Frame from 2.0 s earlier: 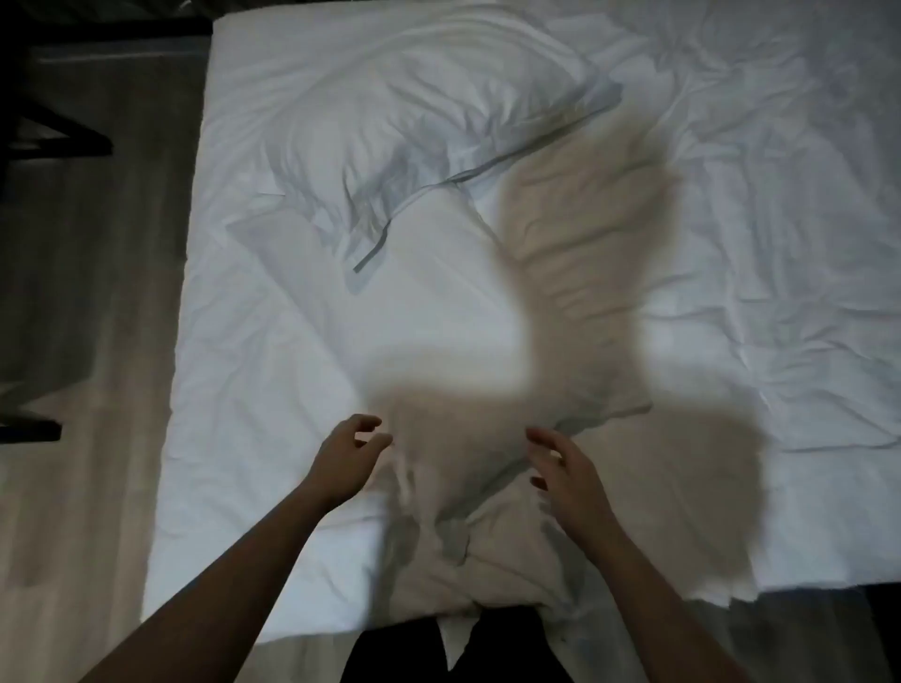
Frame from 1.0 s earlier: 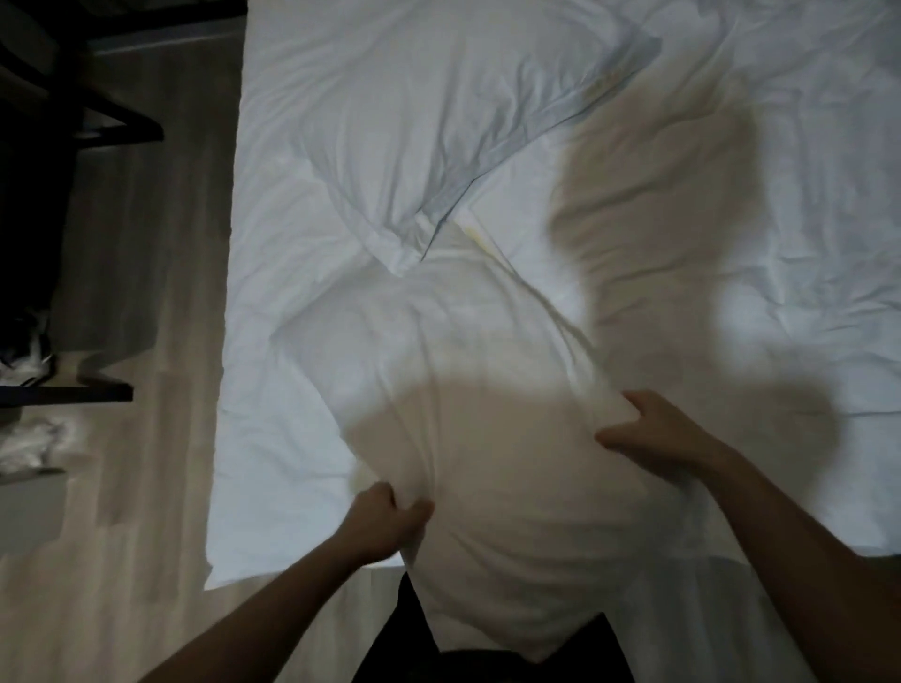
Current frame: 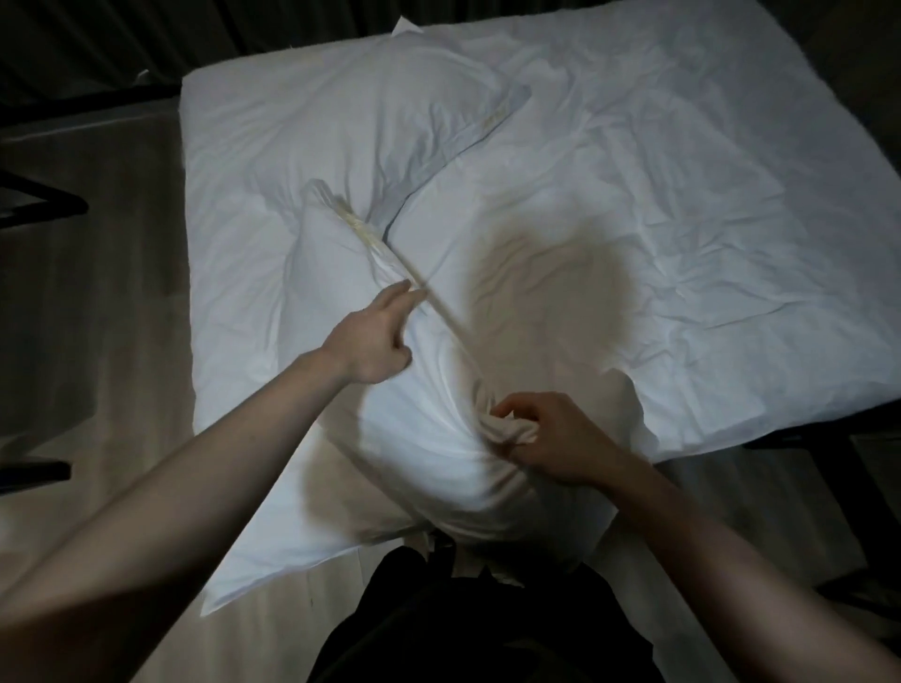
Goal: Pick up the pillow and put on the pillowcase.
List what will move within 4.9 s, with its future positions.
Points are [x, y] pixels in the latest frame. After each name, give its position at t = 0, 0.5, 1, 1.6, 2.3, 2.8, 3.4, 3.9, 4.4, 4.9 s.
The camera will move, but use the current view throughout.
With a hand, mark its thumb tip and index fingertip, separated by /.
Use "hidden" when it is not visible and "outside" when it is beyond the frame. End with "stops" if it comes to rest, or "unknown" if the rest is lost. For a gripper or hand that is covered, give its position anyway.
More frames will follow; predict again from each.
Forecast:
white pillow with gold lettering: [422, 401] [436, 430] [549, 453] outside outside outside outside outside outside outside
left hand: [402, 352]/[422, 292] [399, 373]/[405, 358] [505, 337]/[490, 341] [856, 314]/[844, 310] outside outside outside outside outside outside
right hand: [506, 449]/[491, 428] [532, 483]/[538, 454] [642, 469]/[659, 497] outside outside outside outside outside outside outside

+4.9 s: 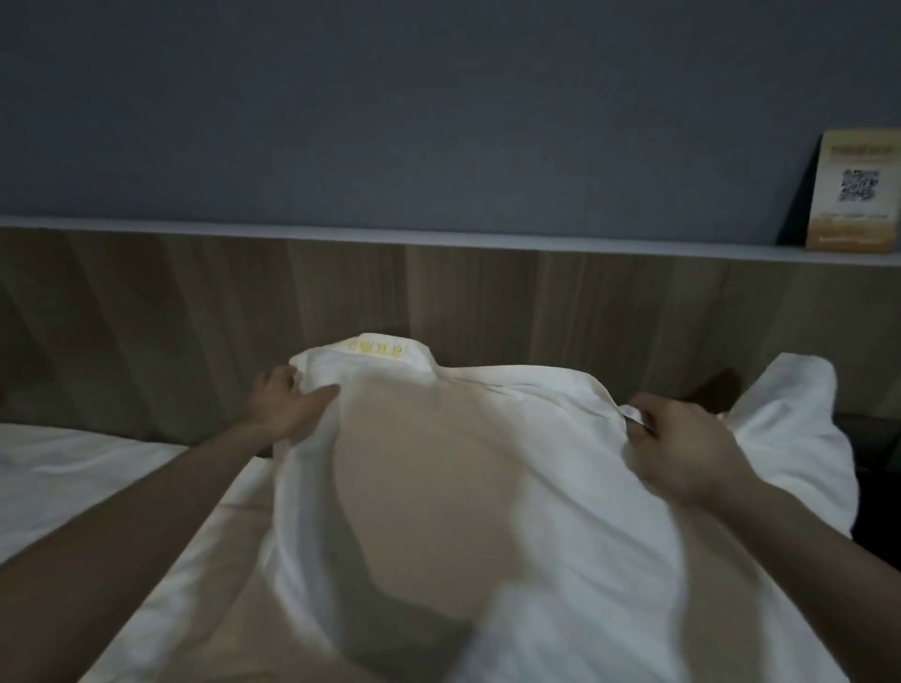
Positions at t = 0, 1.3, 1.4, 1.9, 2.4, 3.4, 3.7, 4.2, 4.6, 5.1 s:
white pillow with gold lettering: [542, 528] [466, 444] [461, 441] [455, 428] [457, 419] [451, 440] [457, 450] [454, 430] [467, 434] [462, 438]
left hand: [337, 389]/[308, 391] [249, 291]/[234, 290] [267, 292]/[259, 288] [250, 262]/[247, 264] [264, 253]/[242, 257] [501, 347]/[521, 310] [501, 359]/[515, 331] [493, 264]/[473, 276] [507, 276]/[485, 285] [369, 293]/[359, 274]
right hand: [628, 423]/[625, 433] [569, 330]/[565, 342] [580, 318]/[576, 330] [589, 283]/[591, 302] [601, 284]/[600, 290] [655, 355]/[676, 340] [671, 345]/[684, 349] [681, 282]/[680, 277] [715, 286]/[718, 289] [577, 356]/[580, 320]

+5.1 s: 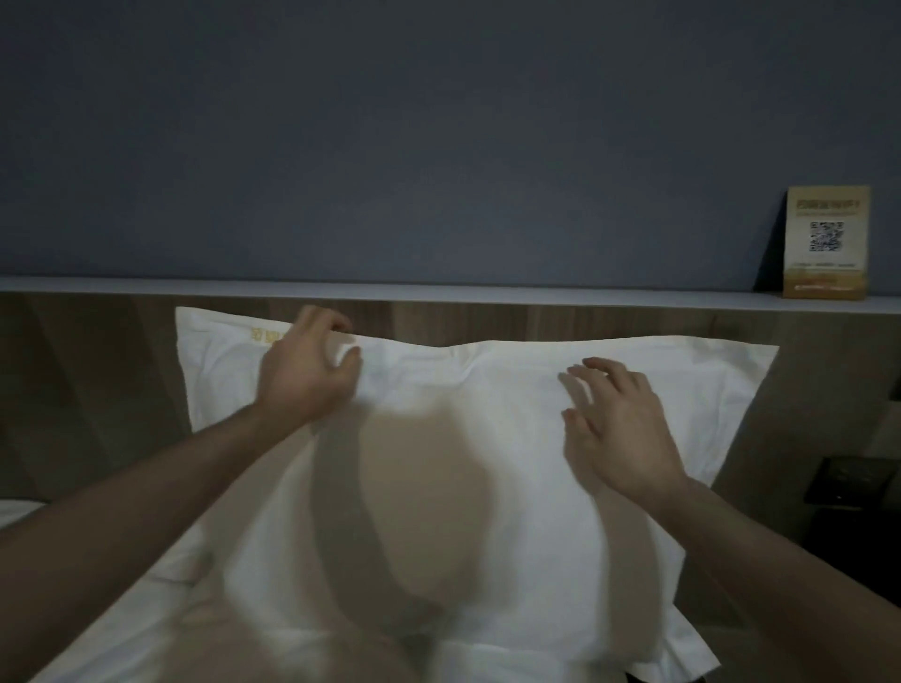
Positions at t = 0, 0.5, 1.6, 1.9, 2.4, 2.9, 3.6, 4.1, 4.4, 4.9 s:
white pillow with gold lettering: [458, 500] [464, 499] [459, 482] [452, 477] [453, 479] [451, 481] [474, 472] stops
left hand: [357, 353]/[345, 335] [246, 351]/[230, 323] [204, 436]/[194, 438] [211, 474]/[207, 462] [224, 450]/[226, 434] [195, 454]/[181, 449] outside outside outside outside
right hand: [573, 412]/[574, 374] [518, 427]/[521, 380] [556, 502]/[582, 445] [641, 525]/[701, 506] [644, 500]/[667, 489] [616, 503]/[658, 480] outside/[591, 663] outside outside outside

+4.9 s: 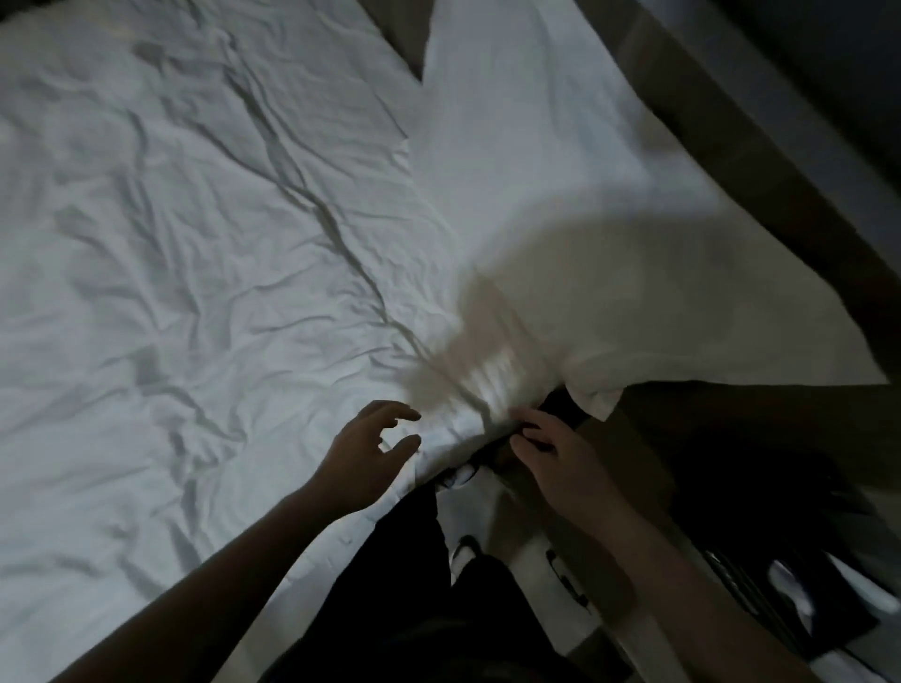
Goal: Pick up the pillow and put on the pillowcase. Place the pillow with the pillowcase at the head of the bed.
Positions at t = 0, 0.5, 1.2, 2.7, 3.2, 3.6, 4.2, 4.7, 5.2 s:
left hand: [415, 445]/[419, 426] outside outside outside outside unknown
right hand: [510, 437]/[503, 417] outside outside outside outside outside outside outside outside

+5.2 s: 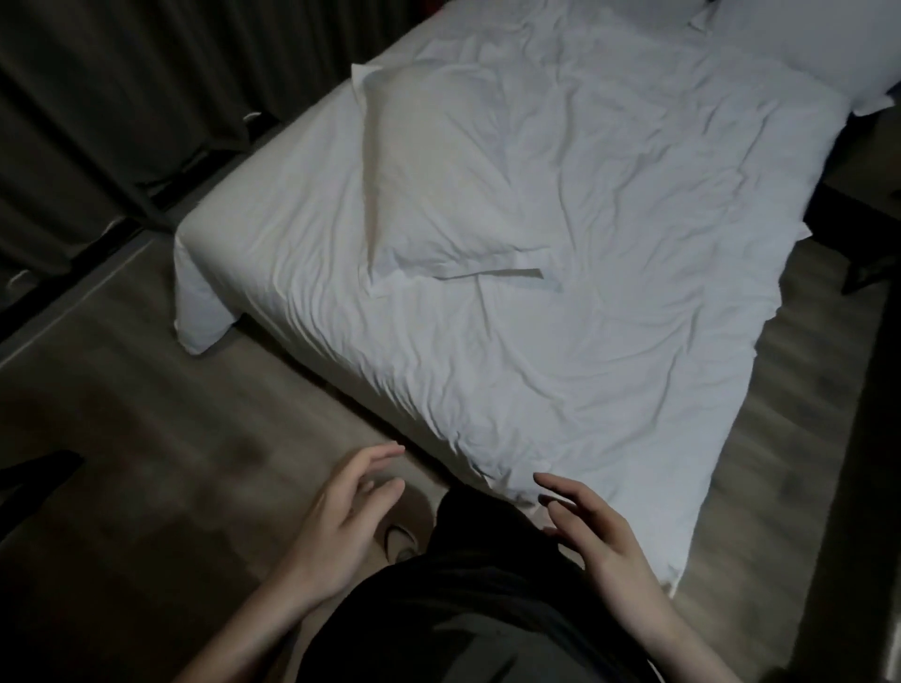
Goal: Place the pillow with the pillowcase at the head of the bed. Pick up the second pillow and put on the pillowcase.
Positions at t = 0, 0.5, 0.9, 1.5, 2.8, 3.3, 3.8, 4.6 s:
white pillow with gold lettering: [448, 172] [448, 172] [448, 172] [448, 172] [448, 172] [448, 172] [448, 172] [346, 77]
left hand: [395, 475]/[405, 448] [287, 333]/[303, 309] [204, 212]/[225, 203] [132, 109]/[153, 100] outside/[156, 6] outside/[295, 4] [397, 54]/[409, 56] outside
right hand: [546, 503]/[530, 477] [414, 319]/[404, 301] [314, 234]/[326, 234] [214, 183]/[228, 177] [144, 42]/[170, 53] [259, 44]/[273, 41] [338, 58]/[351, 62] [416, 46]/[438, 60]

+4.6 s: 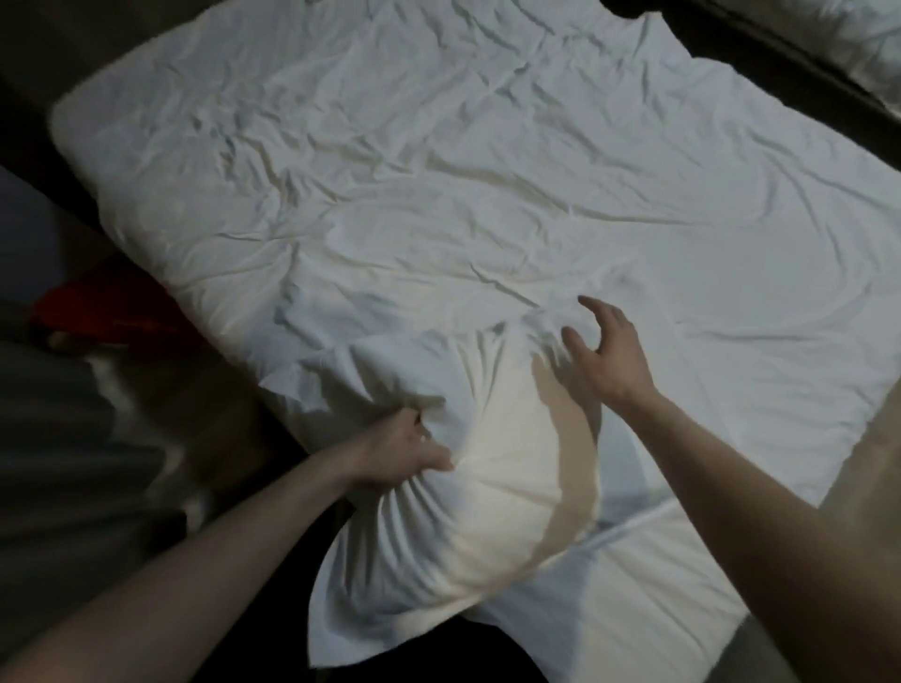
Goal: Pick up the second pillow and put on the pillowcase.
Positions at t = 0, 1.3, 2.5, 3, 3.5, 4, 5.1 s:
white pillow with gold lettering: [472, 465] [531, 519] [432, 471] [243, 337] [127, 203] [51, 98] [113, 89]
left hand: [448, 468]/[431, 456] [383, 544]/[351, 538] [190, 421]/[160, 447] outside outside outside outside
right hand: [559, 331]/[572, 303] [508, 555]/[522, 546] [491, 418]/[521, 431] [237, 270]/[262, 273] [78, 27]/[96, 20] outside outside

